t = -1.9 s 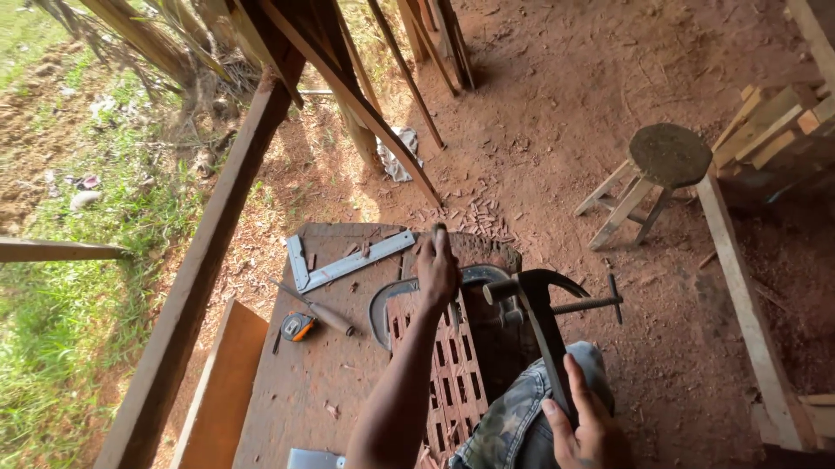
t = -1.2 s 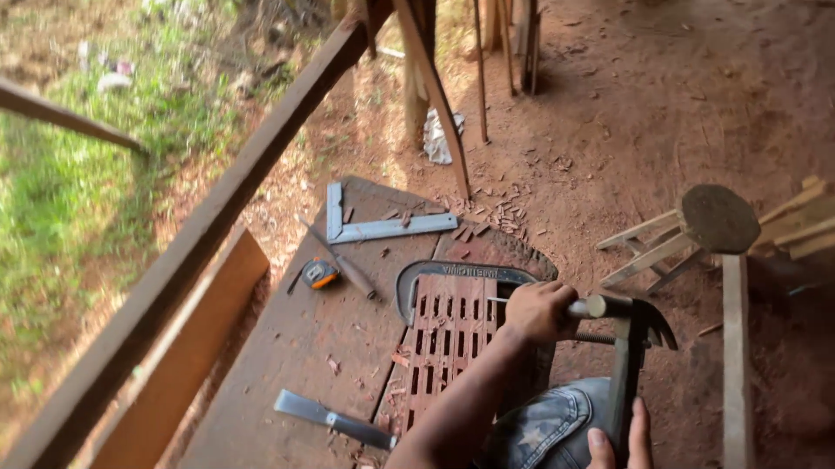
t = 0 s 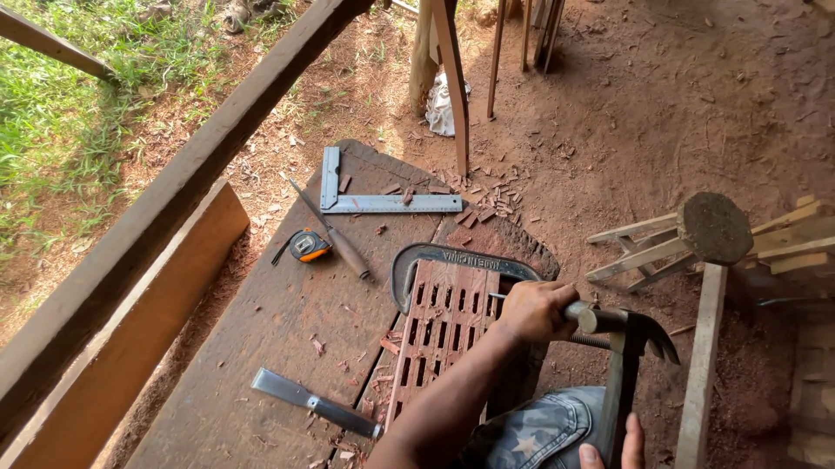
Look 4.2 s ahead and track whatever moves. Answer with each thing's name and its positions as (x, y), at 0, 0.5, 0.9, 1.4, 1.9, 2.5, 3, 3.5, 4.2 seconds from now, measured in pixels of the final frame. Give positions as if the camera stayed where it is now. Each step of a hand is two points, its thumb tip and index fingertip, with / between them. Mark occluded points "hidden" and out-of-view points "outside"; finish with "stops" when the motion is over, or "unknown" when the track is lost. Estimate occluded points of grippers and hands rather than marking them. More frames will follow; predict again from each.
black claw hammer: (622, 373) (635, 363) (647, 354) (552, 339) (604, 367) (584, 375) (588, 375) (588, 379) (588, 384)
narrow chisel with wooden handle: (543, 306) (537, 300) (519, 287) (503, 293) (507, 322) (510, 299) (484, 267) (482, 267) (472, 267)
left hand: (572, 318)/(570, 300) (561, 309)/(557, 293) (543, 286)/(540, 276) (542, 289)/(535, 279) (531, 326)/(527, 318) (535, 277)/(538, 267) (493, 249)/(485, 252) (486, 244)/(482, 252) (471, 243)/(469, 250)

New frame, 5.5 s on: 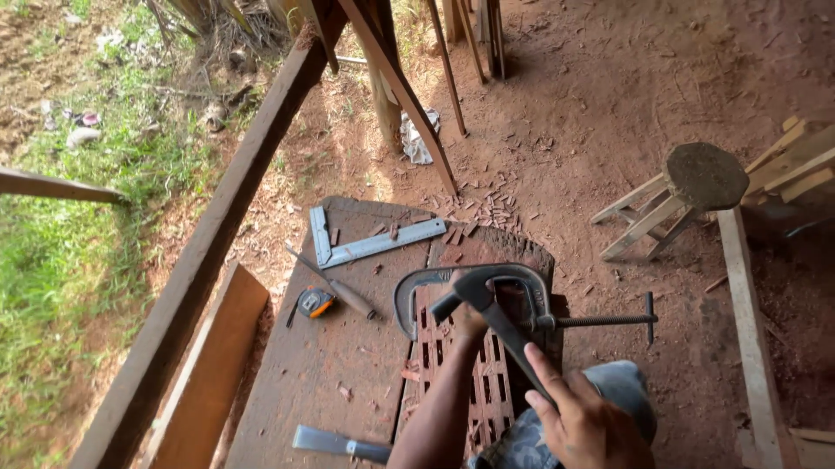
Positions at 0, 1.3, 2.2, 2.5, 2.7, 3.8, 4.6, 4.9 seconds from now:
black claw hammer: (509, 334) (584, 367) (595, 374) (586, 374) (578, 374) (581, 373) (577, 360) (585, 365)
narrow chisel with wooden handle: (467, 313) (512, 309) (534, 379) (509, 293) (506, 292) (514, 302) (513, 256) (415, 364)
left hand: (489, 271)/(485, 279) (511, 278)/(499, 280) (498, 333)/(492, 335) (491, 258)/(475, 272) (493, 258)/(479, 272) (488, 254)/(484, 275) (479, 229)/(471, 210) (389, 342)/(396, 340)
right hand: (539, 390)/(535, 342) (589, 430)/(580, 381) (577, 427)/(583, 368) (565, 436)/(584, 366) (561, 435)/(581, 366) (561, 432)/(583, 366) (562, 421)/(582, 361) (571, 421)/(583, 363)

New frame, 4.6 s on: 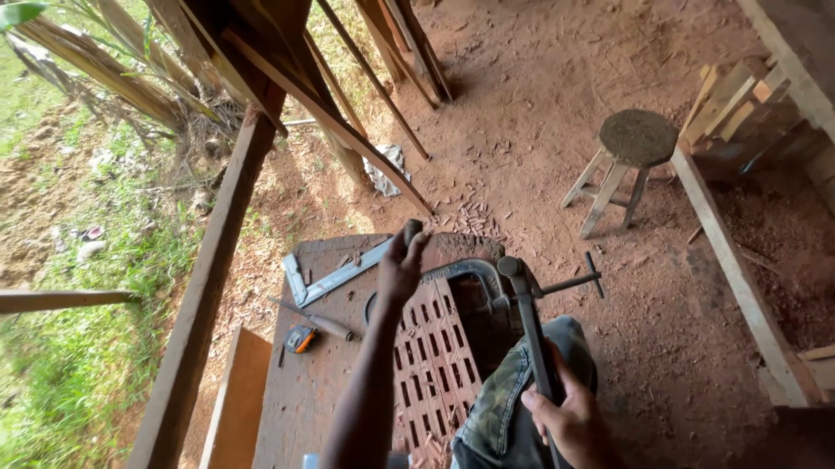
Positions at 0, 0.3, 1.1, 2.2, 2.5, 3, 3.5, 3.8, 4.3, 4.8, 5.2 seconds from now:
black claw hammer: (534, 339) (541, 341) (552, 347) (552, 350) (547, 352) (548, 349) (548, 352) (549, 355) (551, 338) (551, 326) (593, 348)
narrow chisel with wooden handle: (406, 250) (366, 365) (331, 432) stops
wide chisel with dark handle: (313, 461) (313, 461) outside (383, 319) (394, 309) (412, 325) (432, 319) (422, 331) (418, 320) stops
left hand: (424, 241)/(417, 227) (372, 365)/(379, 361) outside/(383, 454) (479, 277)/(471, 263) (478, 269)/(456, 248) (492, 295)/(482, 270) (459, 263)/(472, 259) (470, 279)/(473, 267) (478, 292)/(477, 268) (461, 268)/(480, 268) (489, 288)/(480, 272)
right hand: (531, 398)/(539, 339) (537, 397)/(541, 340) (547, 402)/(541, 350) (550, 412)/(548, 353) (545, 410)/(544, 349) (545, 410)/(546, 349) (546, 416)/(547, 347) (548, 416)/(546, 351) (549, 408)/(566, 338) (556, 408)/(577, 340) (585, 436)/(615, 366)

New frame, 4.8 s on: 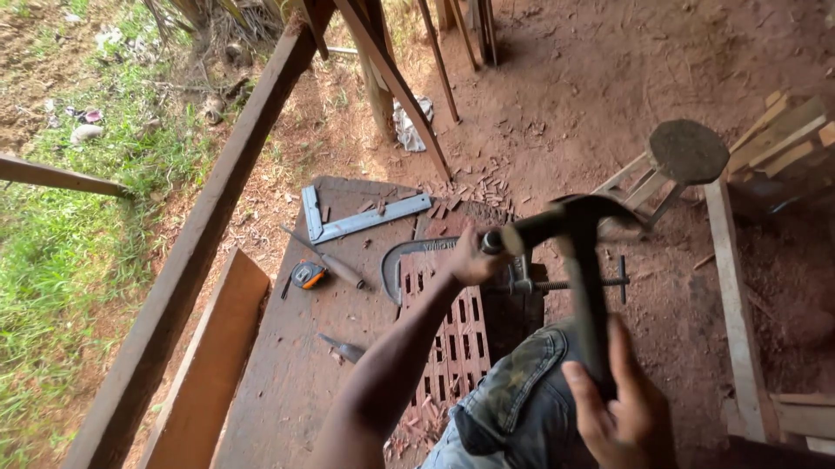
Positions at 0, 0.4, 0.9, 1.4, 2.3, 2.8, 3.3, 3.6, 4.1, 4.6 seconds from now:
black claw hammer: (587, 297) (623, 326) (613, 330) (626, 323) (526, 304) (517, 302) (559, 316) (556, 317) (552, 318) (590, 295)
wide chisel with dark handle: (488, 246) (496, 243) (493, 243) (495, 249) (478, 272) (462, 271) (482, 230) (484, 235) (484, 236) (488, 253)
left hand: (491, 233)/(507, 238) (517, 257)/(511, 240) (514, 258)/(502, 236) (512, 260)/(504, 238) (505, 259)/(508, 264) (502, 267)/(504, 263) (512, 232)/(498, 239) (513, 240)/(498, 244) (512, 242)/(499, 243) (511, 258)/(510, 259)
right hand: (575, 373)/(611, 315) (597, 403)/(642, 346) (591, 411)/(635, 355) (594, 401)/(634, 342) (531, 369)/(547, 317) (521, 360)/(533, 313) (544, 378)/(570, 335) (542, 380)/(565, 337) (541, 382)/(564, 339) (567, 371)/(596, 316)

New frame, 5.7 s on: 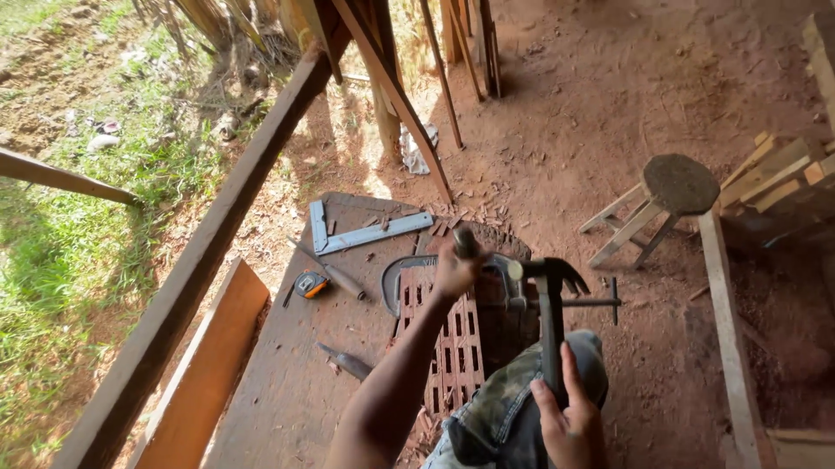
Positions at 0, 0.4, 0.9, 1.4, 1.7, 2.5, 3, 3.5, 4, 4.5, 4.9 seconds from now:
black claw hammer: (551, 328) (552, 331) (553, 334) (553, 336) (552, 336) (552, 311) (508, 285) (507, 321) (534, 334) (531, 336) (553, 333)
wide chisel with dark handle: (463, 250) (445, 233) (440, 261) (450, 260) (456, 240) (459, 255) (460, 260) (459, 284) (442, 260) (450, 277) (460, 271)
left hand: (490, 253)/(483, 257) (480, 226)/(469, 222) (469, 252)/(460, 263) (477, 252)/(466, 261) (483, 233)/(473, 241) (484, 248)/(471, 256) (485, 251)/(482, 258) (480, 262)/(486, 270) (468, 252)/(459, 262) (475, 269)/(465, 275) (485, 263)/(472, 271)
right hand: (537, 389)/(563, 347) (539, 397)/(565, 351) (541, 398)/(566, 353) (541, 401)/(567, 355) (540, 402)/(567, 356) (543, 385)/(567, 328) (521, 355)/(533, 301) (514, 373)/(523, 325) (527, 398)/(548, 355) (525, 401)/(545, 356) (541, 405)/(566, 362)

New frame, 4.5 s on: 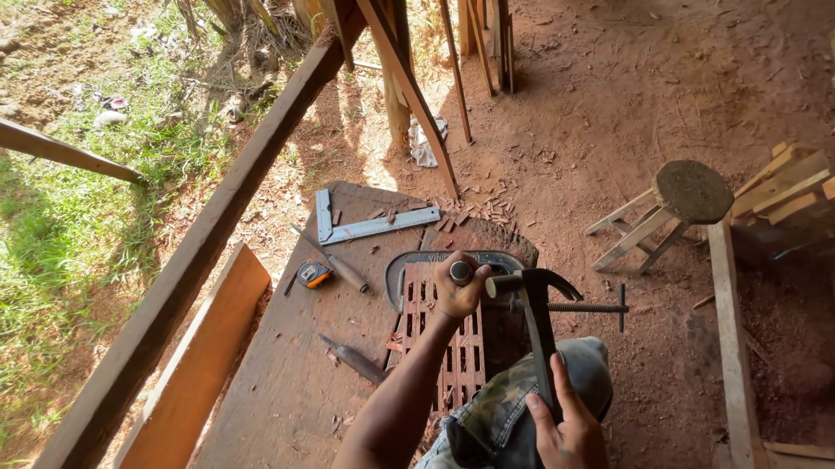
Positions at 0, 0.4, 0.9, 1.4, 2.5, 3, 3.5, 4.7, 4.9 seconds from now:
black claw hammer: (541, 339) (566, 338) (535, 311) (520, 308) (556, 335) (510, 299) (550, 318) (550, 325) (546, 329)
narrow chisel with wooden handle: (356, 361) (356, 361) (356, 361) (356, 361) (356, 361) (356, 361) (356, 361) (338, 316) (385, 278)
wide chisel with dark handle: (461, 276) (470, 269) (476, 261) (472, 274) (469, 248) (469, 272) (390, 229) (354, 410) (354, 410)
left hand: (487, 269)/(476, 275) (496, 262)/(483, 270) (497, 247)/(493, 258) (475, 250)/(479, 250) (502, 248)/(488, 256) (502, 262)/(501, 264) (417, 219)/(407, 223) (352, 312)/(340, 306) (411, 275)/(403, 262)
right hand: (533, 404)/(555, 360) (551, 410)/(579, 368) (537, 382)/(555, 331) (528, 357)/(541, 311) (549, 399)/(568, 354) (523, 358)/(535, 310) (539, 378)/(560, 337) (540, 391)/(562, 350) (536, 395)/(556, 353)

